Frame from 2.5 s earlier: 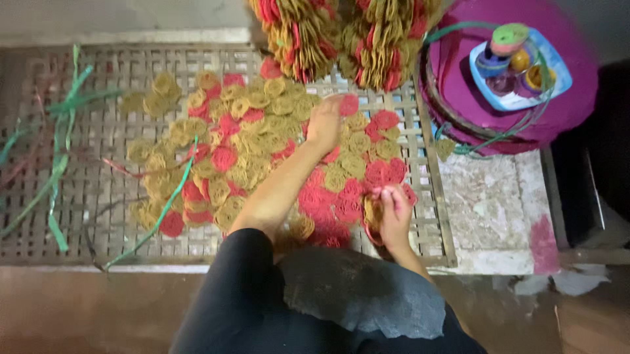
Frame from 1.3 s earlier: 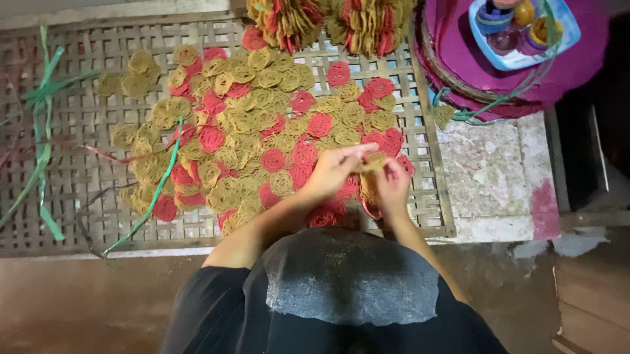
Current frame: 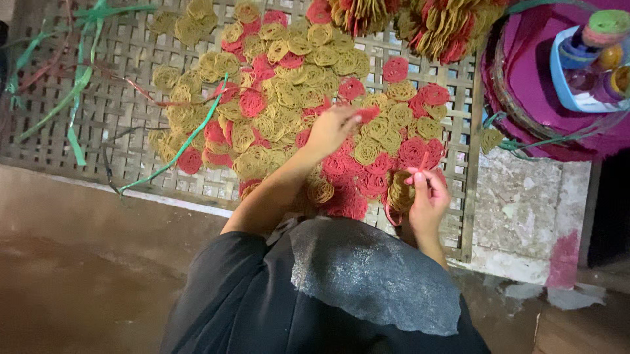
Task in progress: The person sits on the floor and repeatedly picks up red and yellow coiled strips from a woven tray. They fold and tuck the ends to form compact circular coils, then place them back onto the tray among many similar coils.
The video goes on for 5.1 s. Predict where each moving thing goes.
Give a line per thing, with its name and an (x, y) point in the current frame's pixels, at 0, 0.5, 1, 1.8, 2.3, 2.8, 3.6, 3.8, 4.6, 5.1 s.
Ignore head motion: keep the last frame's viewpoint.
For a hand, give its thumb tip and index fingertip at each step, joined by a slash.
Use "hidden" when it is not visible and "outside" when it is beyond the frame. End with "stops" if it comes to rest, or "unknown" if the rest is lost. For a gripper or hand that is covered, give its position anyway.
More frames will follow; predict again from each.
string of threaded coils: (399, 195) (391, 199) (390, 195) (390, 198) (398, 192) (381, 198) (380, 199) (386, 201) (391, 200) (381, 200)
red coil: (366, 115) (365, 126) (344, 96) stops
red coil: hidden hidden hidden hidden hidden (355, 142) (375, 151) (385, 155) hidden hidden
red coil: (305, 140) (305, 140) (305, 140) (305, 140) (305, 140) (305, 140) (305, 140) (305, 140) (307, 139) (368, 146)
left hand: (360, 117)/(362, 112) (352, 130)/(354, 123) (366, 125)/(368, 118) (386, 159)/(394, 154) (357, 153)/(360, 124) (351, 136)/(358, 128) (367, 150)/(381, 142) (374, 156)/(394, 150) (306, 146)/(308, 130) (356, 146)/(365, 134)
right hand: (419, 175)/(412, 170) (396, 172)/(392, 169) (399, 169)/(393, 167) (398, 167)/(397, 163) (416, 171)/(409, 166) (380, 168)/(384, 168) (383, 165)/(386, 166) (389, 162)/(397, 160) (392, 172)/(392, 163) (383, 169)/(383, 172)

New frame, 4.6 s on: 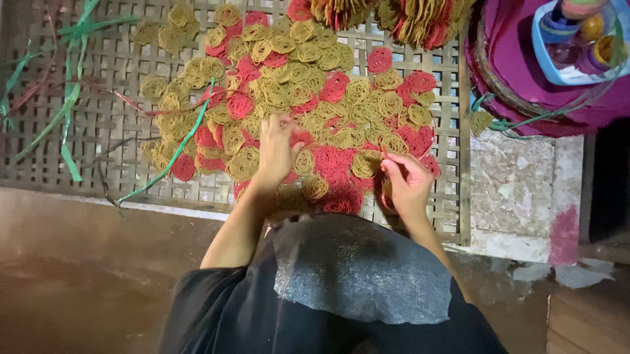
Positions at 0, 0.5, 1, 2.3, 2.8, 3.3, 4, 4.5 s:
string of threaded coils: (388, 191) (378, 192) (374, 190) (386, 185) (386, 188) (380, 189) (379, 186) (389, 186)
red coil: (299, 138) (361, 139) (365, 144) hidden hidden hidden hidden hidden
yellow coil: (366, 163) (366, 163) (366, 163) (366, 163) (359, 153) (357, 143) (382, 148) hidden
left hand: (300, 145)/(300, 128) (349, 140)/(357, 128) (354, 146)/(363, 133) (363, 151)/(369, 140) (353, 159)/(356, 138) (348, 138)/(347, 129) (372, 150)/(376, 148) (405, 153)/(418, 135)
right hand: (386, 162)/(386, 154) (377, 161)/(378, 163) (377, 158)/(378, 161) (395, 166)/(392, 160) (393, 168)/(391, 162) (381, 163)/(382, 164) (384, 159)/(382, 158) (401, 163)/(405, 157)

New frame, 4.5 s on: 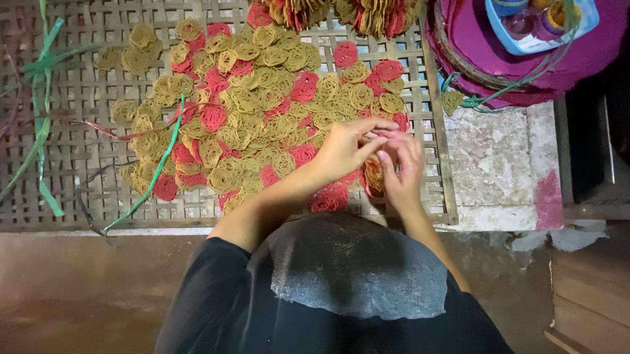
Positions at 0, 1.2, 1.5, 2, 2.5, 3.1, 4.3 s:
string of threaded coils: (373, 177) (362, 179) (360, 179) (375, 173) (375, 170) (366, 176) (370, 171)
yellow coil: hidden (334, 142) (345, 139) (370, 141) hidden hidden hidden
left hand: (384, 142)/(393, 123) (329, 139)/(331, 133) (340, 146)/(341, 140) (363, 139)/(369, 134) (330, 120)/(342, 98) (335, 125)/(348, 119) (324, 131)/(333, 123)
right hand: (382, 153)/(385, 146) (354, 152)/(357, 153) (356, 152)/(357, 152) (393, 146)/(401, 126) (386, 147)/(385, 141) (363, 144)/(363, 147) (375, 144)/(373, 143)

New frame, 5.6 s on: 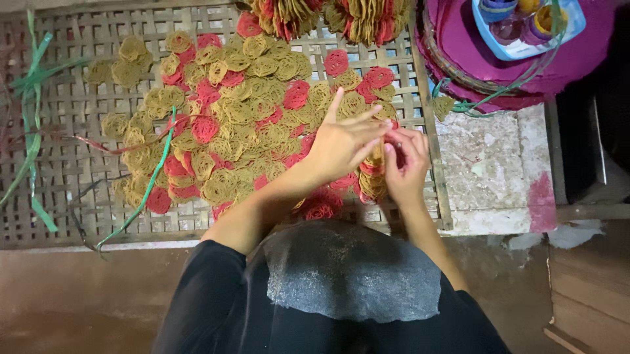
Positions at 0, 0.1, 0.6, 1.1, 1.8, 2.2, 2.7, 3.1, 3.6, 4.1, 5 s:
yellow coil: hidden hidden hidden (345, 112) (346, 120) (368, 146) hidden hidden hidden hidden hidden
left hand: (379, 140)/(391, 126) (384, 142)/(395, 125) (323, 107)/(332, 82) (336, 121)/(338, 110) (344, 132)/(352, 117) (351, 134)/(358, 125) (379, 130)/(394, 122) (341, 113)/(373, 91) (345, 118)/(352, 105) (351, 132)/(368, 114) (358, 145)/(368, 123)
right hand: (388, 145)/(388, 132) (392, 149)/(396, 130) (385, 145)/(384, 141) (365, 143)/(363, 144) (364, 143)/(363, 147) (385, 138)/(385, 124) (403, 150)/(395, 136) (389, 141)/(386, 136) (376, 141)/(375, 141) (374, 138)/(374, 138) (368, 137)/(369, 140)

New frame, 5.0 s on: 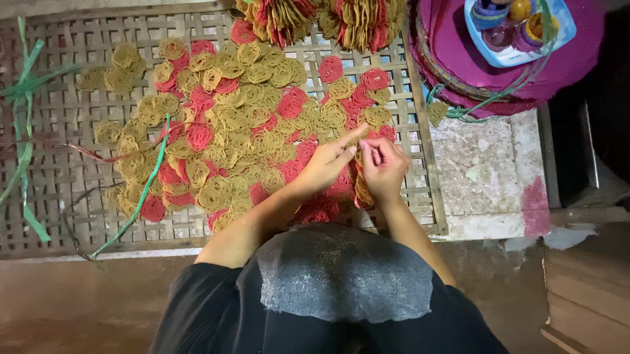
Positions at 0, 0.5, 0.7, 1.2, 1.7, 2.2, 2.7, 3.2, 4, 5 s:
string of threaded coils: (362, 183) (363, 182) (363, 181) (372, 175) (373, 176) (370, 179) (368, 179) (366, 181) (377, 170) (374, 173)
yellow coil: (358, 138) (361, 145) (362, 150) hidden hidden hidden hidden hidden hidden hidden
yellow coil: hidden hidden hidden hidden (372, 103) (363, 127) (364, 128) (365, 132) hidden hidden
left hand: (353, 150)/(363, 128) (358, 140)/(364, 128) (365, 137)/(372, 114) (399, 128)/(409, 78) (369, 111)/(372, 91) (354, 134)/(361, 114) (356, 137)/(365, 117) (357, 146)/(363, 129) (380, 128)/(388, 119) (364, 112)/(370, 106)
right hand: (363, 143)/(365, 146) (366, 147)/(368, 146) (370, 153)/(369, 144) (391, 144)/(388, 143) (391, 149)/(390, 145) (375, 142)/(376, 139) (373, 143)/(374, 142) (370, 143)/(373, 143) (400, 146)/(396, 137) (388, 148)/(385, 147)

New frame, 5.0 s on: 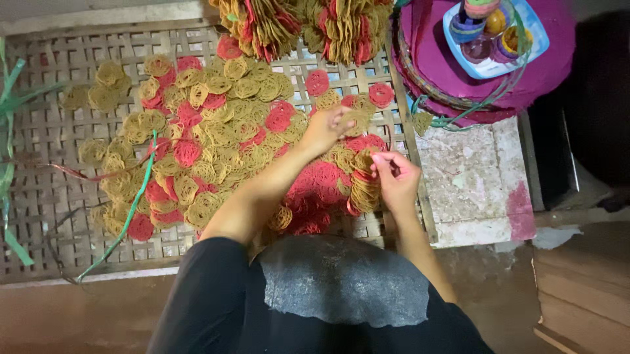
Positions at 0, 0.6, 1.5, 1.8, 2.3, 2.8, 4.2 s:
string of threaded coils: (364, 182) (361, 186) (365, 182) (365, 181) (361, 184) (349, 192) (363, 181)
yellow coil: (353, 122) (362, 147) hidden hidden hidden hidden hidden
red coil: hidden hidden hidden hidden (324, 114) (312, 127) (360, 153)
left hand: (352, 122)/(358, 116) (352, 148)/(363, 139) (342, 141)/(354, 117) (342, 137)/(349, 107) (319, 116)/(322, 105) (311, 140)/(315, 119) (313, 175)/(323, 162)
right hand: (377, 157)/(373, 156) (366, 151)/(367, 153) (380, 158)/(377, 154) (378, 160)/(375, 154) (360, 152)/(360, 151) (342, 148)/(344, 148) (363, 149)/(362, 144)

